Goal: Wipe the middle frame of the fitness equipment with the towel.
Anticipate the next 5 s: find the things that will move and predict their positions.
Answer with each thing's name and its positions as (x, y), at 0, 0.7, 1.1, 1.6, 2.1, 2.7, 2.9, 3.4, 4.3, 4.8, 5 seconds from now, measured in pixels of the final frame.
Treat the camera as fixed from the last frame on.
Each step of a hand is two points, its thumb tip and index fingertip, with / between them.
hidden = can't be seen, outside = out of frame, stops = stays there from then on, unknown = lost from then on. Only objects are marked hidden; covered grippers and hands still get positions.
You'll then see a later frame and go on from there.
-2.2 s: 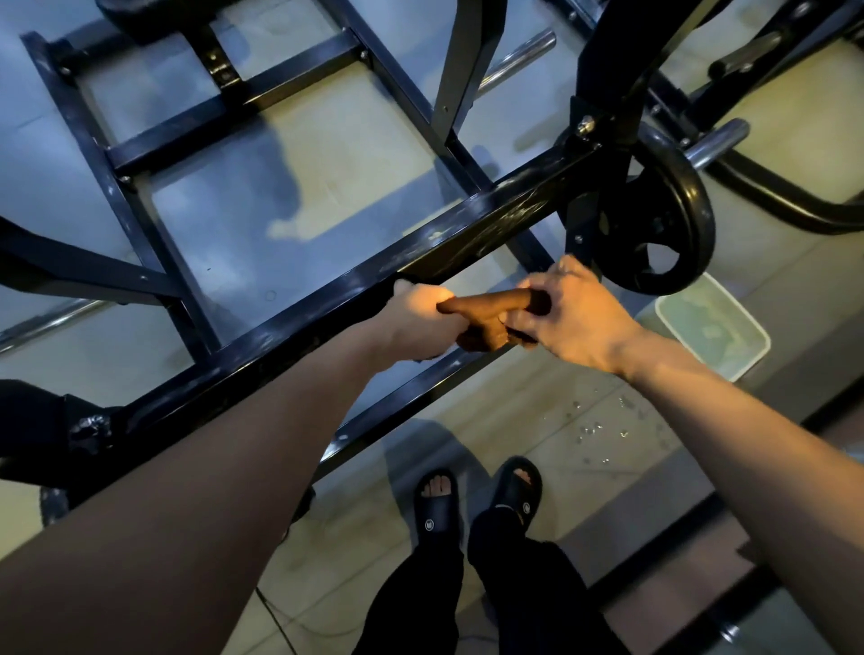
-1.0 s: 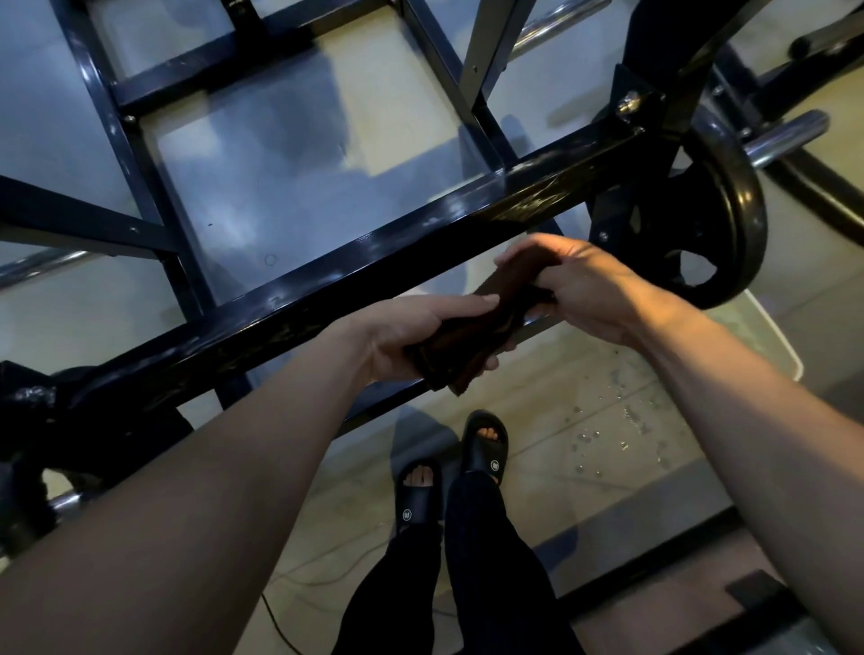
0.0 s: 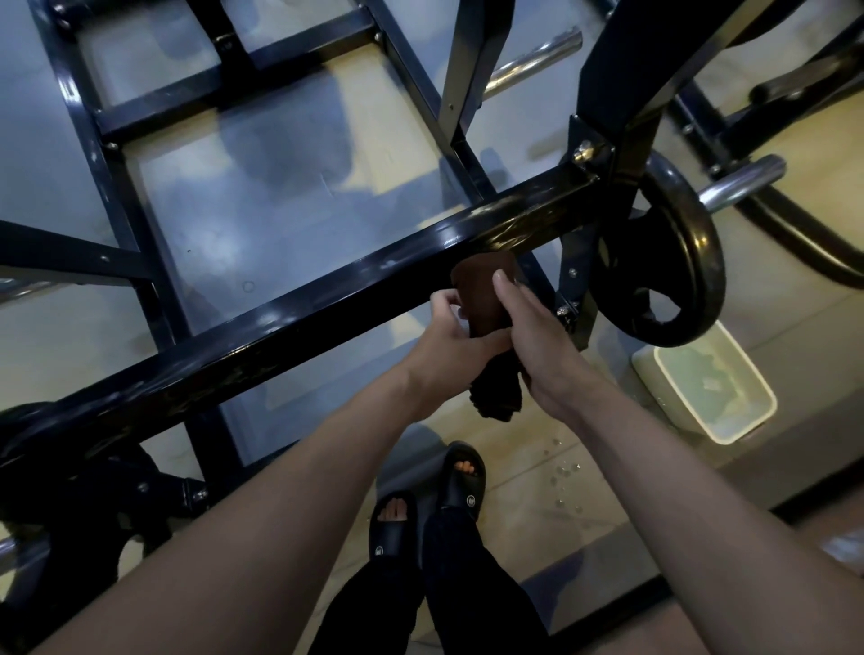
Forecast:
brown towel: (487, 321) (482, 284) (485, 295) (504, 264) (558, 165) (501, 208) (538, 167) (544, 174) (398, 242) (400, 230) (420, 239)
left hand: (517, 331)/(479, 298) (506, 262)/(499, 264) (491, 256)/(486, 259) (442, 234)/(444, 249) (380, 277)/(340, 288) (379, 276)/(343, 272) stops
right hand: (497, 271)/(476, 278) (500, 290)/(484, 268) (487, 275)/(497, 220) (508, 254)/(510, 249) (563, 166)/(584, 131) (515, 212)/(513, 177) (554, 168)/(559, 157) (558, 181)/(565, 154) (404, 269)/(395, 238) (402, 246)/(404, 216) (432, 261)/(417, 228)

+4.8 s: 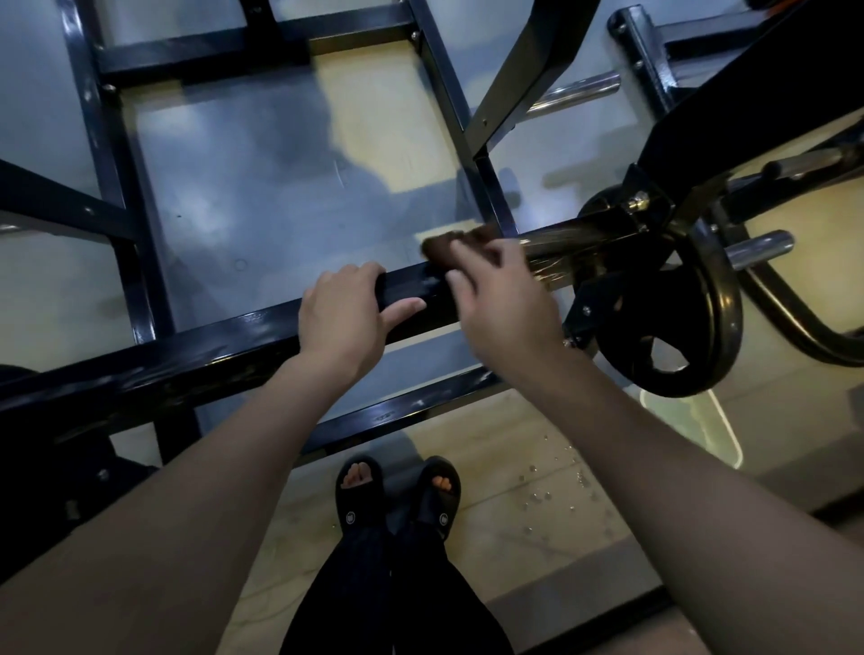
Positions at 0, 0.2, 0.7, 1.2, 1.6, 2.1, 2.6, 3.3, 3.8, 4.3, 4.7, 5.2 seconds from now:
brown towel: (454, 249) (473, 261) (421, 269) (432, 260) (538, 230) (546, 240) (434, 275) (469, 263) (422, 263) (486, 231) (552, 234) (521, 246)
right hand: (455, 267)/(458, 235) (482, 287)/(470, 250) (429, 291)/(422, 257) (436, 281)/(433, 249) (544, 246)/(547, 223) (558, 257)/(553, 225) (445, 305)/(432, 272) (475, 289)/(462, 259) (436, 285)/(424, 262) (481, 252)/(471, 236) (565, 252)/(553, 222) (537, 266)/(515, 238)

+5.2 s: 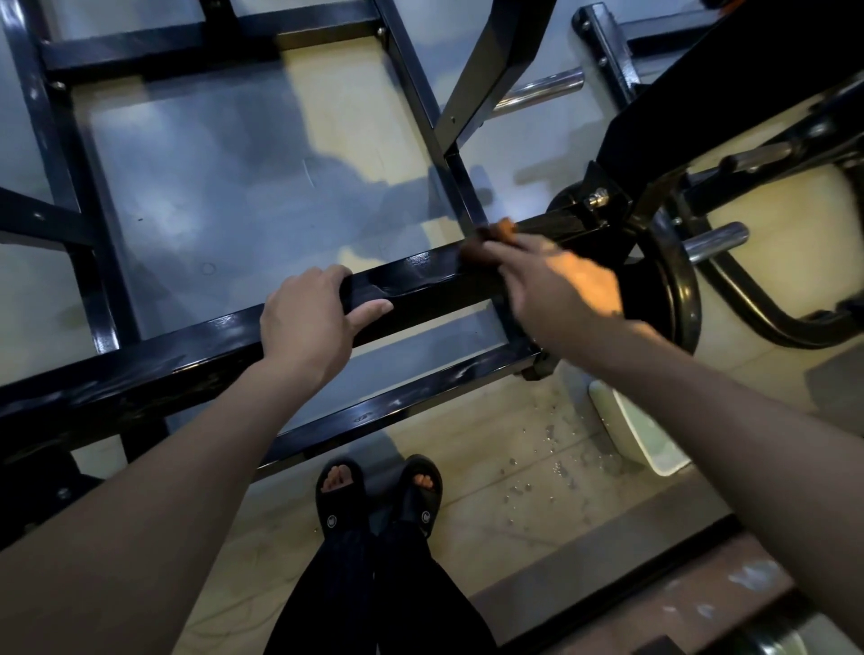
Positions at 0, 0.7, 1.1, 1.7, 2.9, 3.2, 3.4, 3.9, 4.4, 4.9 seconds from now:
brown towel: (486, 244) (566, 209) (428, 248) (415, 251) (389, 263) (541, 216) (461, 228) (522, 219) (523, 224) (473, 243)
right hand: (501, 263)/(480, 236) (576, 224)/(571, 200) (447, 268)/(429, 246) (427, 275)/(414, 250) (400, 288)/(390, 269) (551, 236)/(540, 219) (466, 251)/(461, 237) (526, 240)/(521, 226) (533, 248)/(520, 225) (487, 268)/(468, 241)

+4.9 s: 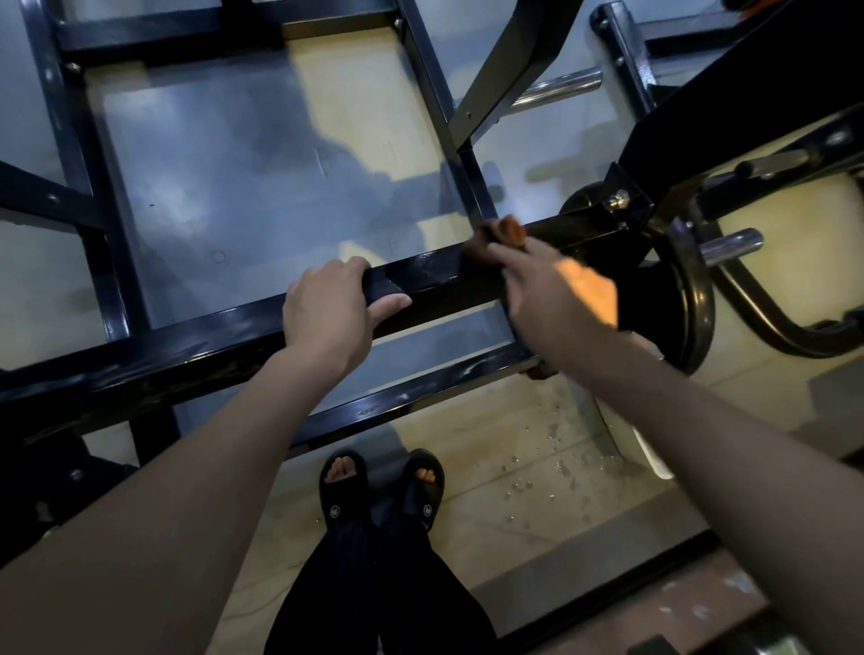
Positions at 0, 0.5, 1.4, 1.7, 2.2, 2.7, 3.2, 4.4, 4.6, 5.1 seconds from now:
brown towel: (494, 240) (438, 246) (523, 250) (560, 304) (533, 326) (547, 273) (393, 262) (441, 236) (543, 211) (541, 210)
left hand: (408, 287)/(361, 277) (409, 288)/(361, 278) (405, 293)/(368, 271) (447, 281)/(451, 289) (487, 380)/(473, 354) (437, 296)/(409, 273) (394, 300)/(356, 286) (400, 301)/(355, 285) (401, 300)/(354, 283) (399, 300)/(354, 278)
right hand: (507, 266)/(489, 238) (452, 269)/(438, 251) (539, 260)/(528, 241) (570, 277)/(544, 274) (585, 284)/(530, 296) (557, 251)/(542, 241) (406, 281)/(405, 254) (456, 257)/(455, 227) (569, 228)/(572, 212) (556, 228)/(568, 220)

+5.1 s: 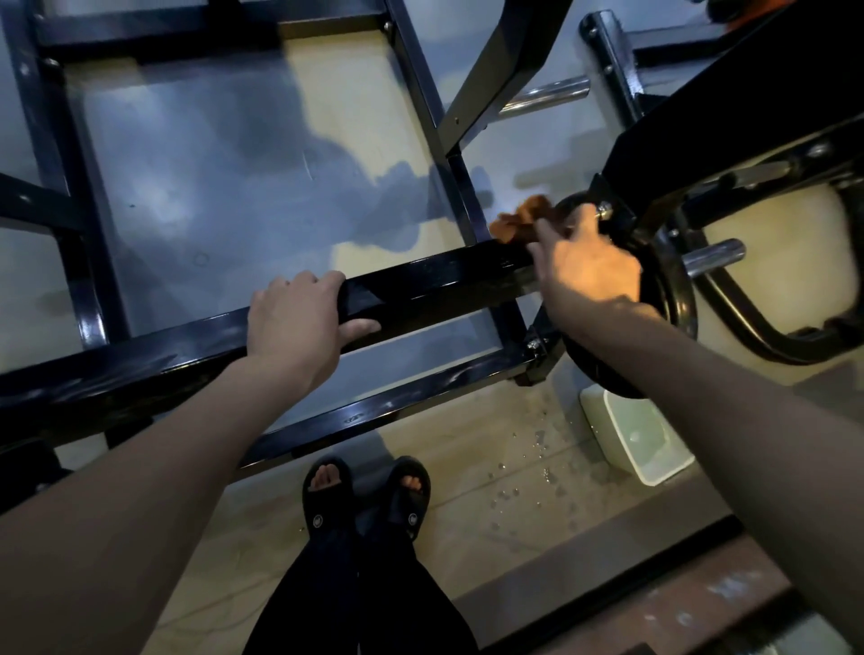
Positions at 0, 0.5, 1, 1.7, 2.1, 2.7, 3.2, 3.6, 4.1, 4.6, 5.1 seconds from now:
brown towel: (524, 221) (460, 239) (451, 239) (399, 251) (504, 229) (243, 303) (375, 271) (307, 297) (166, 336) (213, 317) (343, 289)
left hand: (378, 312)/(334, 288) (381, 312)/(333, 295) (380, 313)/(332, 296) (375, 313)/(333, 297) (383, 319)/(328, 291) (237, 367)/(172, 353) (234, 367)/(168, 353) (174, 396)/(109, 316) (137, 396)/(93, 365) (137, 399)/(95, 360) (55, 420)/(33, 370)
right hand: (538, 240)/(550, 232) (479, 256)/(484, 243) (448, 259)/(462, 254) (409, 271)/(409, 260) (514, 246)/(519, 230) (254, 323)/(265, 303) (375, 290)/(393, 272) (327, 313)/(340, 293) (170, 357)/(192, 328) (222, 341)/(241, 330) (343, 313)/(367, 293)

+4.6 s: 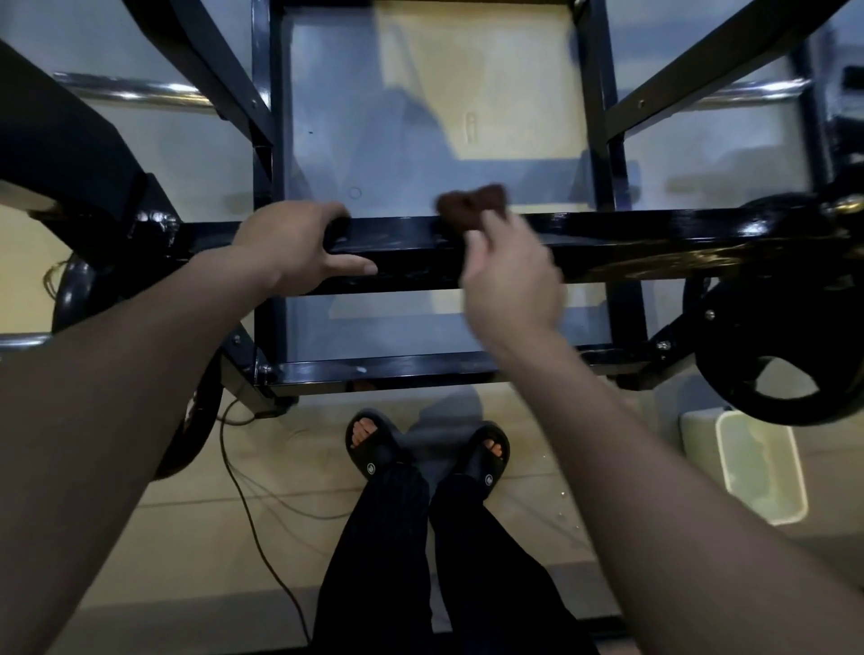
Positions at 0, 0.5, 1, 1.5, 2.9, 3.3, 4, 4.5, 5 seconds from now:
brown towel: (470, 209) (583, 213) (343, 217) (392, 204) (494, 216) (341, 213) (464, 202) (468, 210) (453, 207)
left hand: (380, 267)/(344, 230) (334, 261)/(298, 225) (332, 260)/(297, 228) (330, 260)/(297, 218) (332, 261)/(298, 221) (328, 260)/(297, 229) (332, 259)/(297, 221) (334, 261)/(298, 222) (335, 262)/(303, 229)
right hand: (477, 230)/(480, 229) (584, 234)/(597, 224) (363, 236)/(362, 222) (397, 223)/(405, 216) (516, 244)/(509, 211) (357, 241)/(354, 222) (479, 221)/(484, 207) (491, 231)/(488, 201) (463, 230)/(465, 213)

